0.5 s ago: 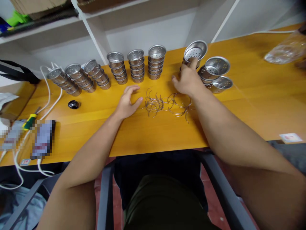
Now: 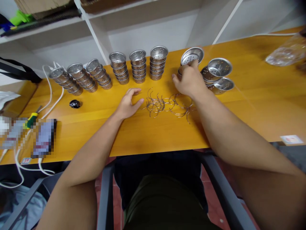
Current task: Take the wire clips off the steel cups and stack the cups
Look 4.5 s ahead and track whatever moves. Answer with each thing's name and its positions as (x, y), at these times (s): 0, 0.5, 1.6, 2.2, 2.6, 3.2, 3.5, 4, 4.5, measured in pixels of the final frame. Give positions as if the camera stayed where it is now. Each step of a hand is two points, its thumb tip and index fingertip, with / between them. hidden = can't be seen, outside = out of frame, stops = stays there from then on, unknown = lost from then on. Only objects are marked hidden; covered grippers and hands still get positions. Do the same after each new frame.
perforated steel cup: (192, 57) (166, 74) (122, 88) (138, 94) (141, 96) (141, 97) (139, 94) (148, 93) (172, 77)
curved wire clip: hidden hidden hidden (143, 96) (144, 99) (152, 97) (148, 105) hidden hidden
right hand: (166, 75)/(175, 75) (157, 88)/(160, 92) (131, 97)/(128, 100) (141, 104)/(141, 98) (145, 104)/(144, 106) (151, 97)/(152, 99) (150, 109)/(153, 109) (148, 106)/(148, 87) (166, 84)/(176, 72)

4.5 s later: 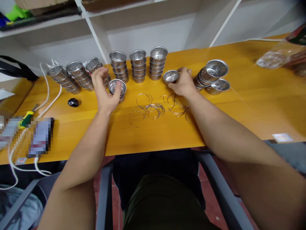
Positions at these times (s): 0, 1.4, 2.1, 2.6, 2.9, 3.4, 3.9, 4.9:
perforated steel cup: (117, 88) (130, 88) (140, 94) (139, 91) (139, 94) (136, 86) (176, 62) (173, 68)
perforated steel cup: (117, 96) (117, 96) (117, 96) (117, 96) (117, 96) (117, 96) (118, 91) (125, 90)
left hand: (121, 84)/(107, 68) (138, 99)/(125, 76) (143, 104)/(142, 85) (145, 104)/(142, 82) (145, 105)/(140, 83) (142, 99)/(126, 71) (124, 88)/(113, 70) (134, 97)/(119, 79)
right hand: (165, 84)/(174, 72) (148, 95)/(142, 86) (143, 104)/(145, 103) (141, 103)/(141, 101) (143, 105)/(146, 103) (145, 104)/(143, 81) (166, 73)/(168, 64) (165, 73)/(168, 74)

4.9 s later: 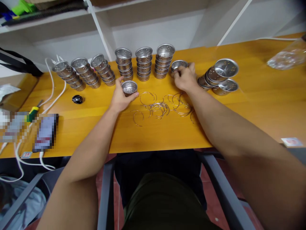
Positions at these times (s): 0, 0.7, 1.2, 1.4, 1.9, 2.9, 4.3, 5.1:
perforated steel cup: (129, 88) (132, 85) (140, 90) (141, 94) (138, 91) (191, 48) (182, 63) (182, 63)
perforated steel cup: hidden hidden hidden hidden hidden (128, 93) (136, 88) (140, 94)
curved wire clip: hidden hidden (143, 92) (143, 96) (155, 96) hidden hidden hidden
left hand: (138, 96)/(124, 77) (140, 96)/(126, 74) (144, 102)/(140, 83) (145, 105)/(144, 86) (148, 104)/(139, 83) (135, 89)/(126, 74) (144, 99)/(131, 76) (145, 107)/(142, 88)
right hand: (170, 72)/(173, 73) (161, 78)/(158, 66) (147, 100)/(143, 99) (145, 103)/(145, 102) (153, 94)/(156, 95) (176, 64)/(180, 49) (155, 86)/(147, 78) (144, 103)/(145, 98)

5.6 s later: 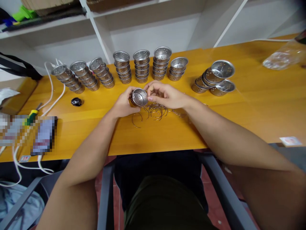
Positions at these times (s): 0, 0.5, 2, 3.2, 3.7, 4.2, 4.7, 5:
perforated steel cup: (140, 97) (137, 89) (180, 59) stops
perforated steel cup: (221, 70) (221, 70) (221, 70) (221, 70) (221, 70) (217, 71) (198, 55) (147, 95)
perforated steel cup: (208, 78) (208, 78) (208, 78) (208, 78) (207, 77) (206, 77) (185, 65) (138, 99)
left hand: (140, 109)/(140, 92) (139, 100)/(129, 80) (138, 96)/(132, 83) (139, 98)/(134, 85) (138, 97)/(133, 84) (138, 97)/(134, 85) (145, 102)/(137, 81) (154, 115)/(144, 80)
right hand: (147, 102)/(149, 98) (147, 101)/(142, 85) (167, 69)/(171, 66) (175, 70)/(174, 66) (177, 66)/(181, 46) (200, 88)/(213, 66) (169, 91)/(174, 57) (140, 110)/(135, 85)

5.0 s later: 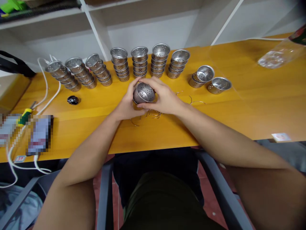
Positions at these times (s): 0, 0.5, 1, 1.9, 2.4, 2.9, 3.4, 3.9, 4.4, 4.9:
perforated steel cup: (145, 93) (140, 93) (144, 95) (138, 89) (136, 89) (159, 69) (182, 49) (183, 48) (180, 50) (182, 50)
curved wire clip: (145, 93) (142, 94) (147, 93) (154, 88) hidden hidden hidden hidden hidden hidden
left hand: (152, 113)/(142, 78) (148, 105)/(141, 85) (149, 106)/(146, 85) (146, 100)/(138, 83) (147, 99)/(136, 87) (146, 104)/(135, 80) (143, 101)/(134, 82) (143, 101)/(134, 82) (144, 101)/(133, 80) (150, 106)/(139, 78)
right hand: (138, 108)/(133, 83) (140, 109)/(140, 99) (145, 93)/(145, 86) (155, 76)/(153, 73) (145, 95)/(145, 79) unknown

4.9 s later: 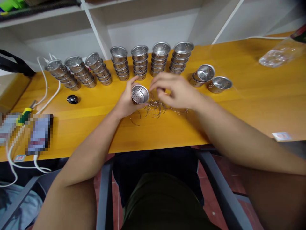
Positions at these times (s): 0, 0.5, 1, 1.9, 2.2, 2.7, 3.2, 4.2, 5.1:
perforated steel cup: (140, 95) (141, 95) (144, 95) (137, 89) (140, 89) (162, 84) (173, 79) (195, 69) (195, 69)
perforated steel cup: (205, 73) (205, 73) (205, 73) (201, 73) (179, 84) (177, 85) (177, 85) (159, 86) (149, 96)
perforated steel cup: (196, 80) (196, 80) (196, 80) (193, 82) (174, 92) stops
curved wire clip: hidden (140, 95) (150, 95) hidden hidden hidden hidden hidden hidden
left hand: (151, 105)/(139, 77) (150, 106)/(145, 81) (149, 106)/(144, 84) (142, 98)/(131, 79) (144, 99)/(133, 77) (150, 105)/(144, 81) (142, 97)/(137, 81) (150, 108)/(142, 79) (151, 108)/(152, 87)
right hand: (155, 92)/(147, 89) (145, 102)/(147, 101) (148, 99)/(155, 96) (189, 83)/(198, 69) (171, 87)/(171, 76) (162, 95)/(161, 64) unknown

